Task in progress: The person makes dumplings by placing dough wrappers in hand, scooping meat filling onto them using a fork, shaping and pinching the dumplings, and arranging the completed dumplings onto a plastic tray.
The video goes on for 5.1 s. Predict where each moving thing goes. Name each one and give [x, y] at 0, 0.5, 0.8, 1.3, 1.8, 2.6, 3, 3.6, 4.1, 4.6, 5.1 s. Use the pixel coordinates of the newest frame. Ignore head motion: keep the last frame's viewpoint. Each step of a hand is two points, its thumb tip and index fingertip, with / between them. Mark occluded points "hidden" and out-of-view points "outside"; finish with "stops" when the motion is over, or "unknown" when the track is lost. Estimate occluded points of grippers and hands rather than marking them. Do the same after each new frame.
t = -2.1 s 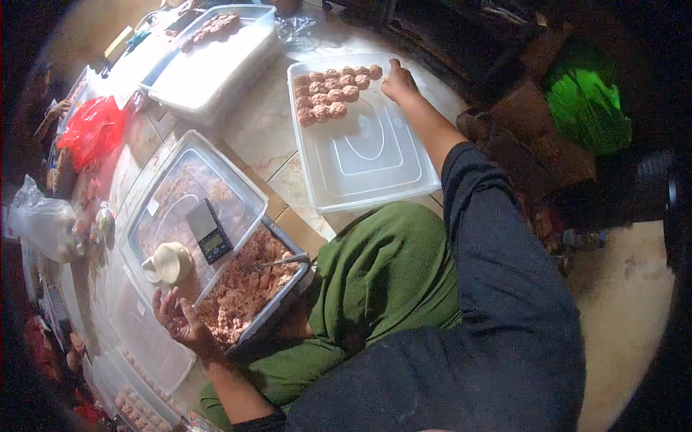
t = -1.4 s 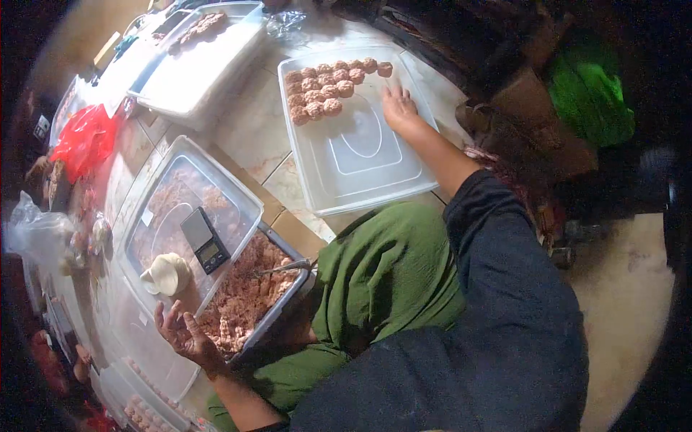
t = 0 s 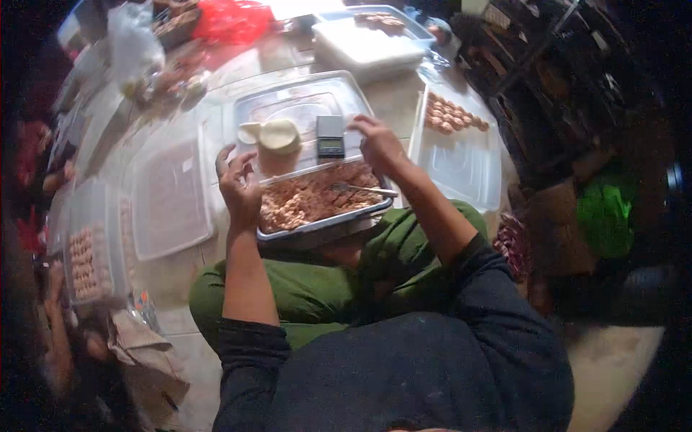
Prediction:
round dough wrapper for a meat dumpling: [278, 133] [275, 132] [274, 131] [315, 174] [248, 156] [246, 160] [268, 165] [297, 183] [277, 176] [298, 177] [272, 172]
metal fork: [363, 189] hidden hidden hidden [354, 181] [339, 195] [333, 181] [322, 169] [308, 175] [315, 160] [302, 179]
left hand: [250, 167]/[252, 155] [240, 152]/[230, 141] [244, 152]/[231, 141] [314, 177]/[311, 170] [248, 155]/[242, 147] [230, 155]/[236, 146] [252, 159]/[265, 150] [273, 169]/[298, 156] [252, 164]/[274, 148] [273, 161]/[295, 151] [219, 177]/[268, 145]
right hand: [354, 139]/[351, 129] [282, 127]/[278, 122] [282, 115]/[284, 115] [334, 169]/[336, 157] [357, 183]/[356, 178] [335, 199]/[337, 197] [329, 184]/[331, 184] [329, 174]/[328, 169] [323, 179]/[322, 175] [329, 164]/[328, 158] [317, 182]/[311, 174]

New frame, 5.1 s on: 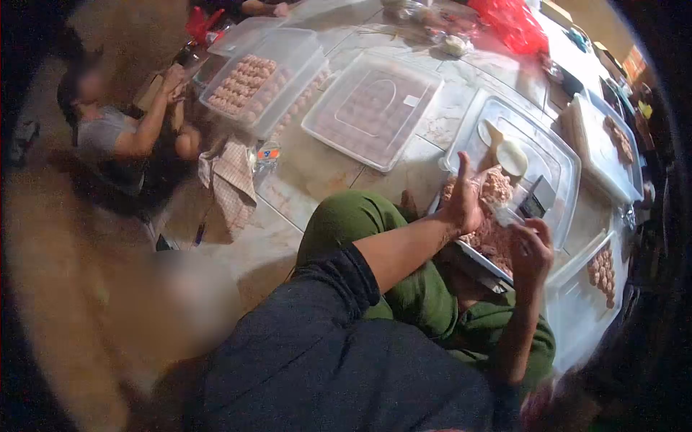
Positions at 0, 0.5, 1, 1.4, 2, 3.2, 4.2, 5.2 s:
round dough wrapper for a meat dumpling: [495, 189] [488, 176] [485, 165] [486, 166] [512, 218] [511, 219] [504, 194] [507, 200]
metal fork: [510, 219] [529, 246] [539, 250] [513, 245] [525, 244] [540, 225] [529, 237] [516, 223]
left hand: [458, 149]/[509, 167] [449, 139]/[499, 151] [445, 129]/[486, 145] [455, 131]/[489, 148] [517, 212]/[523, 200] [492, 170]/[526, 206] [520, 226]/[530, 174] [527, 227]/[503, 161]
right hand: [517, 233]/[520, 224] [537, 249]/[541, 249] [541, 252]/[539, 251] [511, 249]/[511, 246] [526, 246]/[529, 248] [538, 238]/[546, 229] [542, 230]/[525, 216] [505, 233]/[504, 220]

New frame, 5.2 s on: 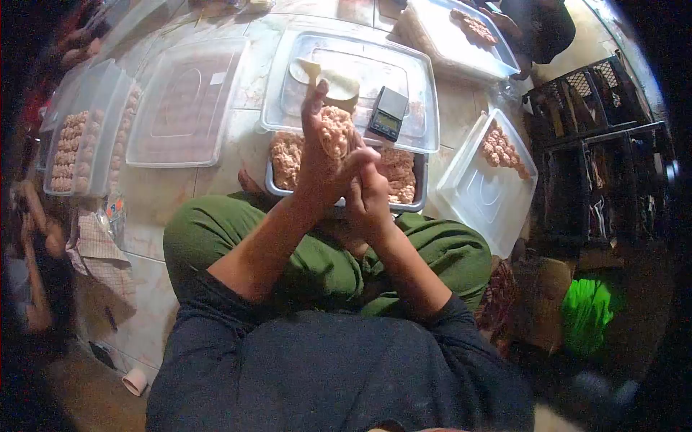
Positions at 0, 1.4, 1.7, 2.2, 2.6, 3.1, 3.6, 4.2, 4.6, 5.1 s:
round dough wrapper for a meat dumpling: [334, 132] [319, 129] [332, 126] [339, 140] [333, 146] [337, 144] stops
metal fork: [359, 151] hidden [350, 138] [360, 150] [351, 153] [361, 154] [363, 140] [363, 145] [363, 144] [366, 151]
left hand: [372, 150]/[314, 92] [368, 151]/[296, 72] [378, 147]/[302, 68] [365, 148]/[351, 137] [354, 144]/[339, 133] [352, 139]/[326, 91] [361, 153]/[350, 132] [367, 147]/[332, 76] [364, 150]/[351, 137] [374, 152]/[359, 124]
right hand: [349, 169]/[344, 155] [349, 173]/[343, 164] [348, 158]/[345, 152] [370, 159]/[371, 145] [375, 158]/[369, 146] [369, 162]/[363, 152] [382, 154]/[378, 138] [384, 156]/[376, 147] [381, 159]/[379, 143] [392, 156]/[385, 145]

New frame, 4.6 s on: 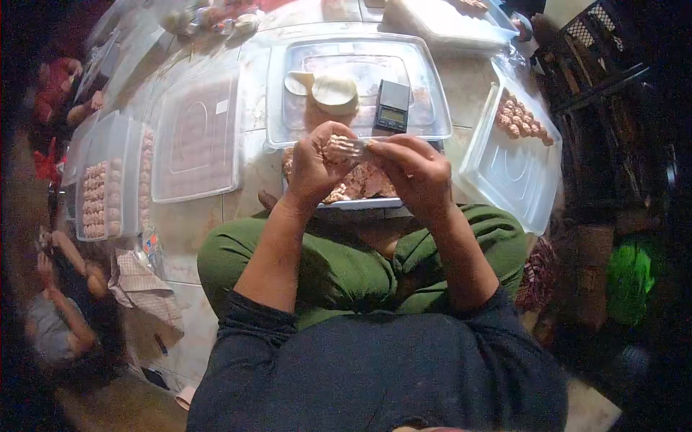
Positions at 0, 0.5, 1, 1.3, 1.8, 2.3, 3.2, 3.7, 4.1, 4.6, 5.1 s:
round dough wrapper for a meat dumpling: [338, 148] [343, 148] [336, 138] [334, 155] [339, 151] [334, 145] [337, 150] [378, 173] [476, 184] [542, 155] [535, 150]
metal fork: [362, 147] [366, 154] [398, 134] [368, 154] [373, 145] [370, 149] [385, 139] [428, 156] stops
left hand: [365, 153]/[350, 142] [374, 154]/[354, 128] [374, 161]/[310, 93] [362, 155]/[345, 106] [358, 154]/[348, 142] [361, 147]/[324, 95] [364, 152]/[346, 137] [328, 153]/[369, 134] [298, 126]/[323, 106] [295, 114]/[279, 88] [288, 114]/[276, 90]
right hand: [383, 159]/[377, 144] [394, 154]/[385, 144] [413, 145]/[403, 137] [382, 162]/[377, 150] [392, 155]/[390, 144] [389, 156]/[380, 147] [404, 149]/[398, 137] [361, 178]/[378, 122] [449, 185]/[442, 164] [528, 152]/[537, 138] [514, 145]/[542, 135]

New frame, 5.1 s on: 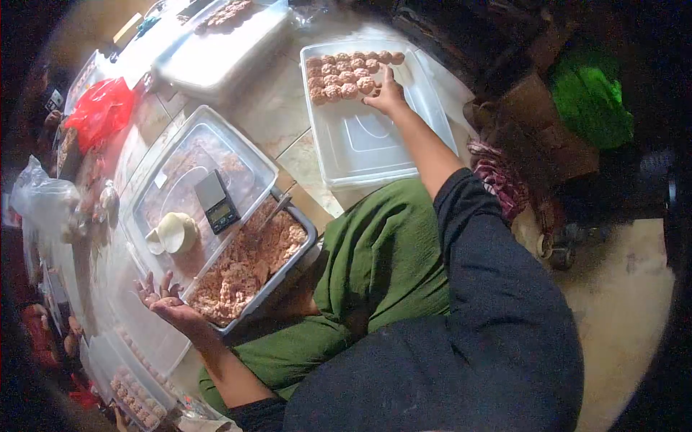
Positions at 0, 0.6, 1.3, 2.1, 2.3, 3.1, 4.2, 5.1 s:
metal fork: [272, 214] [272, 214] [272, 214] [272, 214] [272, 214] [272, 214] [266, 229] [262, 229]
left hand: [148, 307]/[139, 280] [152, 303]/[142, 278] [153, 300]/[144, 276] [157, 299]/[145, 274] [158, 298]/[146, 272] [161, 295]/[147, 271] [195, 252]/[167, 239] [171, 252]/[166, 256]
right hand: [362, 99]/[381, 63] [357, 99]/[378, 65] [361, 92]/[376, 62] [383, 87]/[369, 70] [377, 88]/[359, 76] [364, 111]/[346, 98] [267, 233]/[264, 230] [266, 236]/[265, 232]

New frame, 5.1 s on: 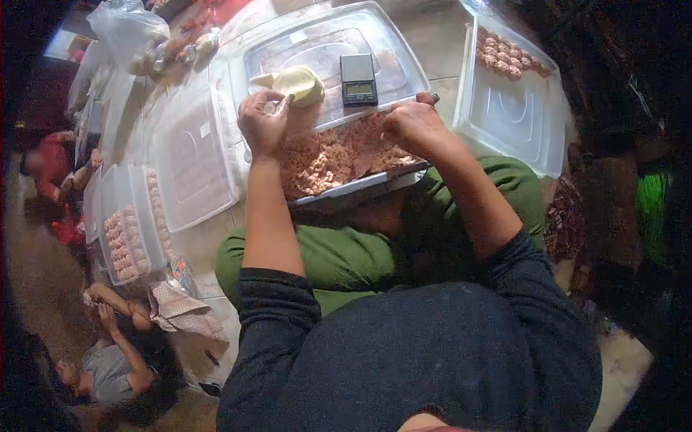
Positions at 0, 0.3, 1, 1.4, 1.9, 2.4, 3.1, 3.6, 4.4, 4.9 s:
metal fork: [391, 127] [381, 142] [366, 152] [361, 160] [357, 135] [375, 96] [355, 117] [336, 124] [345, 110] [345, 124]
round dough wrapper: [293, 83] [292, 85] [267, 111] [268, 112] [278, 113] [333, 128] [330, 130] [317, 123] [327, 126] [288, 118]
left hand: [287, 98]/[279, 98] [268, 91]/[266, 91] [250, 103]/[257, 89] [253, 107]/[258, 94] [250, 114]/[270, 99] [291, 109]/[329, 89] [288, 114]/[324, 98] [277, 120]/[306, 99] [240, 136]/[320, 94] [213, 152]/[278, 100]
right hand: [394, 134]/[393, 132] [383, 150]/[383, 146] [374, 159]/[372, 152] [362, 160]/[370, 157] [350, 134]/[354, 136] [372, 98]/[371, 97] [363, 121]/[363, 115] [345, 129]/[348, 124] [359, 109]/[356, 105] [363, 127]/[357, 119]

